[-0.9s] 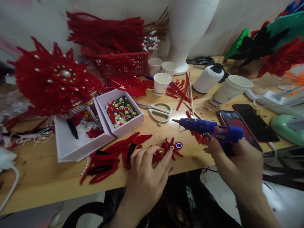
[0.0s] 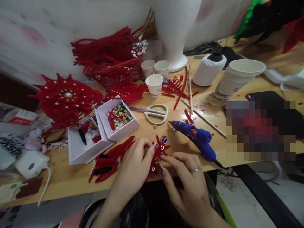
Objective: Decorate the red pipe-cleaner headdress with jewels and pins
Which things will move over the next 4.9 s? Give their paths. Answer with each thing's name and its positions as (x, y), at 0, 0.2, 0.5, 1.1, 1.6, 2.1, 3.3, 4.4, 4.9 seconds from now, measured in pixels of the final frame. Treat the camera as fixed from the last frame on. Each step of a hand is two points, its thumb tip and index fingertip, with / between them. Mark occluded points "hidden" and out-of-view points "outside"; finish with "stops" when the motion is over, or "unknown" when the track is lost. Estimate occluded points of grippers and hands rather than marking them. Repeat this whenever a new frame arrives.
jeweled red pipe-cleaner ornament: (158, 155) (154, 156) (160, 162) (168, 159) (161, 161) (163, 165) (162, 168) (162, 145) (159, 143)
left hand: (151, 145)/(152, 150) (145, 144)/(146, 151) (146, 158)/(147, 160) (113, 156)/(116, 158) (138, 160)/(142, 160) (138, 174)/(145, 176) (134, 177)/(140, 179) (125, 170)/(133, 171) (145, 175)/(148, 188)
right hand: (168, 168)/(165, 161) (170, 168)/(176, 165) (152, 170)/(149, 164) (158, 164)/(155, 161) (151, 169)/(149, 168) (150, 171)/(151, 168) (148, 174)/(147, 171) (153, 155)/(159, 152) (149, 178)/(146, 186)

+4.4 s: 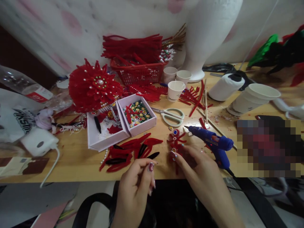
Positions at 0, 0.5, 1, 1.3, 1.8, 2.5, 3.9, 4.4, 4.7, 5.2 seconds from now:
left hand: (150, 162)/(153, 165) (175, 169)/(170, 184) (161, 159)/(159, 157) (167, 141)/(171, 141) (167, 142)/(174, 134) (164, 142)/(167, 142) (166, 142)/(171, 141) (163, 143)/(169, 139) (173, 159)/(171, 141) (174, 155)/(172, 142)
right hand: (175, 154)/(176, 153) (177, 172)/(173, 180) (206, 155)/(204, 174) (188, 158)/(188, 162) (182, 160)/(169, 157) (186, 161)/(175, 162) (186, 159)/(176, 163) stops

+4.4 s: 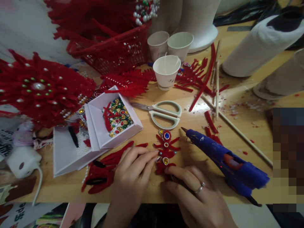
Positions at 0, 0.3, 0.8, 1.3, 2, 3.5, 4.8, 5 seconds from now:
blue hot glue gun: (229, 163) (229, 163) (229, 163) (229, 163) (229, 163) (229, 163) (232, 191) (231, 190)
left hand: (150, 156)/(157, 151) (161, 182)/(160, 153) (163, 175)/(163, 152) (162, 170)/(163, 150) (156, 165)/(163, 150) (141, 181)/(148, 174) (179, 186)/(172, 166) (174, 183)/(171, 165)
right hand: (178, 182)/(165, 185) (179, 183)/(165, 185) (179, 181)/(165, 185) (178, 182)/(163, 182) (179, 185)/(167, 189) (220, 172)/(245, 151) (226, 189)/(220, 183) (226, 191)/(221, 189)

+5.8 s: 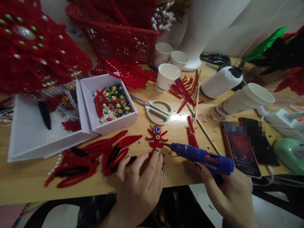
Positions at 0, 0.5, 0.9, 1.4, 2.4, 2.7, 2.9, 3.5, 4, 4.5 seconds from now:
blue hot glue gun: (204, 158) (212, 160) (205, 163) (204, 160) (215, 145) (208, 143) stops
jeweled red pipe-cleaner ornament: (157, 144) (157, 144) (157, 144) (157, 144) (157, 144) (157, 144) (156, 147) (159, 149) (158, 173) (126, 161)
left hand: (162, 167)/(164, 154) (161, 167)/(164, 154) (160, 167)/(165, 154) (161, 168)/(164, 154) (161, 168)/(165, 157) (156, 155)/(150, 147) (157, 158)/(152, 157) (151, 166)/(140, 167) (169, 185)/(158, 171) (131, 177)/(127, 161)
right hand: (198, 164)/(197, 160) (204, 164)/(202, 161) (199, 167)/(197, 166) (198, 166)/(197, 161) (206, 151)/(208, 148) (217, 169)/(231, 157) (193, 175)/(190, 169) (181, 166)/(179, 155) (171, 180)/(164, 182) (206, 190)/(196, 218)

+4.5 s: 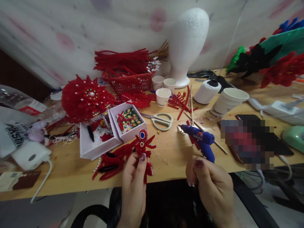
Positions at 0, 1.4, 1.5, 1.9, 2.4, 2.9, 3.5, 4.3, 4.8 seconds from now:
jeweled red pipe-cleaner ornament: (142, 152) (138, 155) (138, 156) (157, 164) (124, 156) (155, 151) (168, 151) (176, 158) (176, 158)
left hand: (146, 156)/(143, 154) (141, 157)/(141, 159) (142, 158)/(143, 162) (159, 167)/(164, 168) (130, 160)/(127, 165) (162, 161)/(160, 161) (166, 155)/(165, 149) (172, 163)/(179, 154) (124, 173)/(129, 183)
right hand: (192, 159)/(193, 183) (209, 158)/(203, 178) (204, 159)/(201, 183) (168, 165)/(156, 158) (273, 157)/(262, 165) (244, 160)/(242, 185) (170, 137)/(178, 158) (164, 152)/(174, 187) (161, 167)/(166, 207)

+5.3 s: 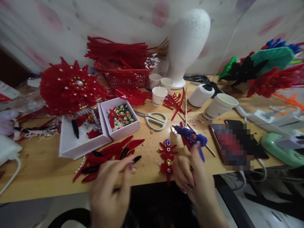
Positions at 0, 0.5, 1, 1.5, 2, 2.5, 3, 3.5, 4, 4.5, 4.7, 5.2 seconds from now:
left hand: (130, 168)/(132, 159) (135, 150)/(135, 144) (144, 160)/(151, 155) (146, 156)/(152, 158) (158, 155)/(163, 156) (162, 154)/(166, 153) (162, 153)/(166, 153) (150, 149)/(153, 145) (154, 150)/(157, 148) (137, 144)/(140, 142) (131, 141)/(134, 142) (160, 150)/(164, 152)
right hand: (194, 145)/(196, 186) (167, 139)/(172, 159) (158, 139)/(150, 148) (168, 140)/(138, 143) (172, 171)/(177, 155) (173, 170)/(174, 156) (175, 170)/(175, 158) (175, 170)/(175, 159) (173, 171)/(170, 160) (174, 170)/(175, 160) (172, 168)/(172, 158) (174, 168)/(176, 162)

